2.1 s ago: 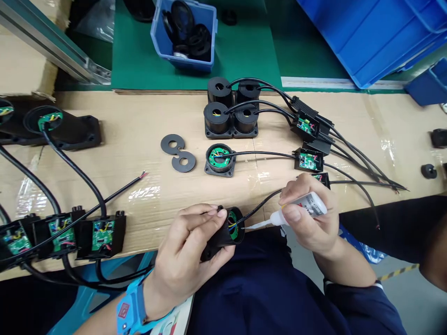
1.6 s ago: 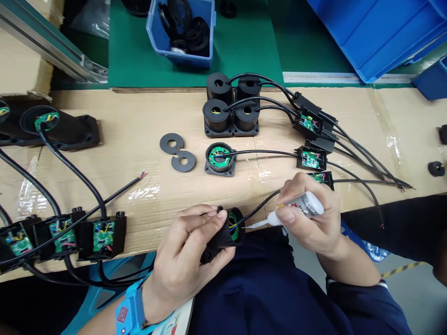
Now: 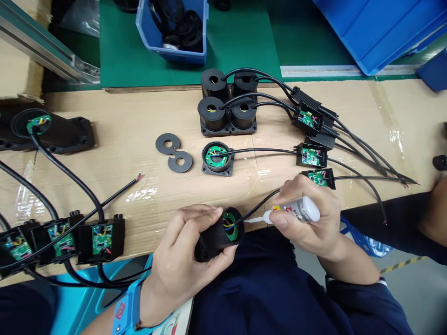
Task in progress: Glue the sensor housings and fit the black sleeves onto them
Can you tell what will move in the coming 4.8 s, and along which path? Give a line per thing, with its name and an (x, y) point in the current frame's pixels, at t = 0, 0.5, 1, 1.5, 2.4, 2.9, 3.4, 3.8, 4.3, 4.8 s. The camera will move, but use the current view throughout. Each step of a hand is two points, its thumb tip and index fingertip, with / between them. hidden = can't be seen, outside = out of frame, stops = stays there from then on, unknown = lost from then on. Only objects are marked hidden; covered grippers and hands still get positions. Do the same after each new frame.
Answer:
white glue bottle: (293, 211) (301, 200) (255, 188) (252, 189) (298, 146) (291, 159) (286, 165) (285, 177) (285, 177) (277, 143)
black sensor housing with cable: (223, 231) (226, 226) (232, 224) (234, 224) (227, 209) stops
black sensor housing with cable: (217, 158) (217, 158) (217, 158) (217, 158) (215, 156) (206, 162) (207, 166) (208, 168) (209, 169) (216, 165)
left hand: (228, 230)/(221, 215) (233, 236)/(229, 204) (235, 238)/(231, 204) (241, 240)/(235, 203) (226, 170)/(213, 148) (212, 173)/(210, 151) (213, 175)/(212, 150) (219, 178)/(212, 151) (215, 175)/(213, 150) (226, 180)/(216, 148)
right hand: (265, 216)/(284, 218) (293, 196)/(289, 202) (251, 185)/(274, 193) (254, 182)/(275, 193) (293, 97)/(294, 137) (261, 117)/(270, 144) (250, 128)/(263, 148) (243, 147)/(259, 153) (250, 146)/(260, 155) (255, 97)/(262, 123)

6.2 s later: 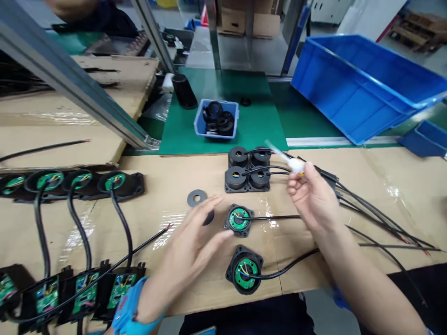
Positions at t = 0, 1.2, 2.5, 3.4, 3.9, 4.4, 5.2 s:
white glue bottle: (298, 167) (253, 124) stops
black sensor housing with cable: (245, 271) (245, 271) (255, 270) (254, 266) (253, 270) stops
black slotted ring sleeve: (207, 216) (186, 243) (256, 274) (255, 267) (254, 271) stops
left hand: (224, 230)/(220, 201) (211, 252)/(204, 251) (252, 298)/(258, 275) (259, 298)/(267, 263) (245, 279)/(261, 258) unknown
right hand: (307, 159)/(294, 166) (291, 257)/(288, 241) (277, 273)/(280, 272) (260, 325)/(264, 300) (252, 303)/(265, 301) (247, 306)/(264, 299) (259, 298)/(262, 300)

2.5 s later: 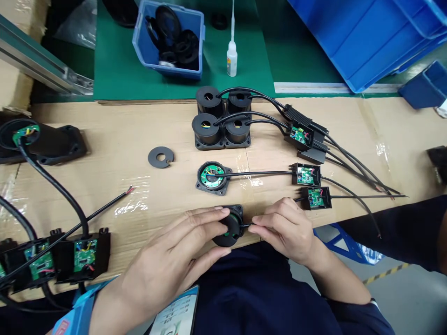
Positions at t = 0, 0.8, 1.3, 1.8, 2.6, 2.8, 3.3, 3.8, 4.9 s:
black sensor housing with cable: (213, 178) (213, 178) (213, 178) (213, 178) (215, 176) (214, 176) (215, 186) (220, 189) (217, 190)
black slotted ring sleeve: (161, 157) (161, 157) (161, 157) (161, 157) (161, 157) (161, 157) (161, 157) (161, 157) (214, 189)
left hand: (223, 250)/(229, 230) (230, 250)/(242, 218) (219, 234)/(236, 214) unknown
right hand: (253, 227)/(255, 225) (232, 272)/(238, 251) (224, 254)/(239, 251) (220, 257)/(239, 249) (232, 250)/(237, 251) (231, 248)/(236, 250) (232, 251)/(234, 250) (237, 193)/(238, 181) (239, 177)/(240, 180)

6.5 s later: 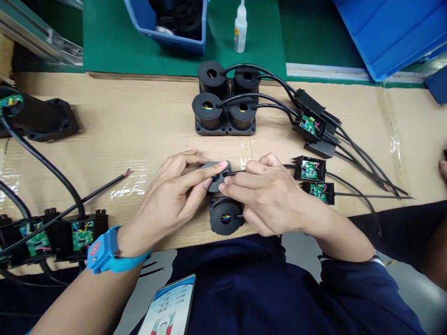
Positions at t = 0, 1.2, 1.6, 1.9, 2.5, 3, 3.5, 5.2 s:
black sensor housing with cable: (218, 176) (216, 188) (215, 192) (214, 194) (208, 204) (204, 210) (207, 205) (219, 185)
black slotted ring sleeve: (217, 176) (218, 178) (215, 178) (215, 180) (211, 188) (208, 192) (211, 189) (214, 178)
left hand: (207, 180)/(224, 164) (215, 191)/(222, 172) (237, 224)/(242, 209) (250, 241)/(247, 209) (242, 233)/(246, 212) (244, 222)/(244, 211) (243, 230)/(246, 215) (231, 228)/(240, 226)
right hand: (243, 199)/(229, 195) (235, 210)/(223, 200) (242, 199)/(225, 195) (240, 203)/(225, 197) (236, 211)/(222, 207) (234, 217)/(221, 214) (233, 215)/(220, 210) (224, 213)/(227, 196)

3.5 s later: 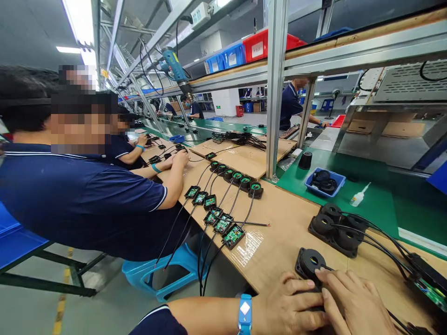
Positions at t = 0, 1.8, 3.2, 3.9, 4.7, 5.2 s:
black sensor housing with cable: (307, 302) (306, 290) (313, 289) (313, 289) (310, 290) (300, 272)
black sensor housing with cable: (311, 265) (317, 264) (314, 259) (316, 259) (315, 260) (308, 250)
black slotted ring sleeve: (310, 297) (310, 297) (310, 297) (312, 289) (308, 288) (298, 270)
black slotted ring sleeve: (313, 261) (317, 261) (313, 259) (315, 256) (315, 256) (308, 246)
left hand: outside/(326, 319) (312, 309)/(321, 314) (303, 265)/(319, 266) (315, 304)/(325, 261) (315, 304)/(319, 260) (299, 279)/(305, 243)
right hand: (326, 286)/(317, 276) (315, 285)/(318, 279) (376, 291)/(366, 289) outside outside outside

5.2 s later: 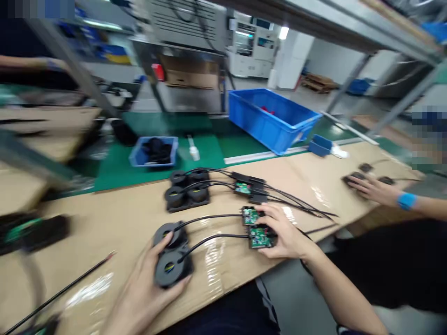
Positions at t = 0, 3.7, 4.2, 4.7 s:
left hand: (176, 270)/(163, 236) (282, 237)/(268, 197) outside unknown

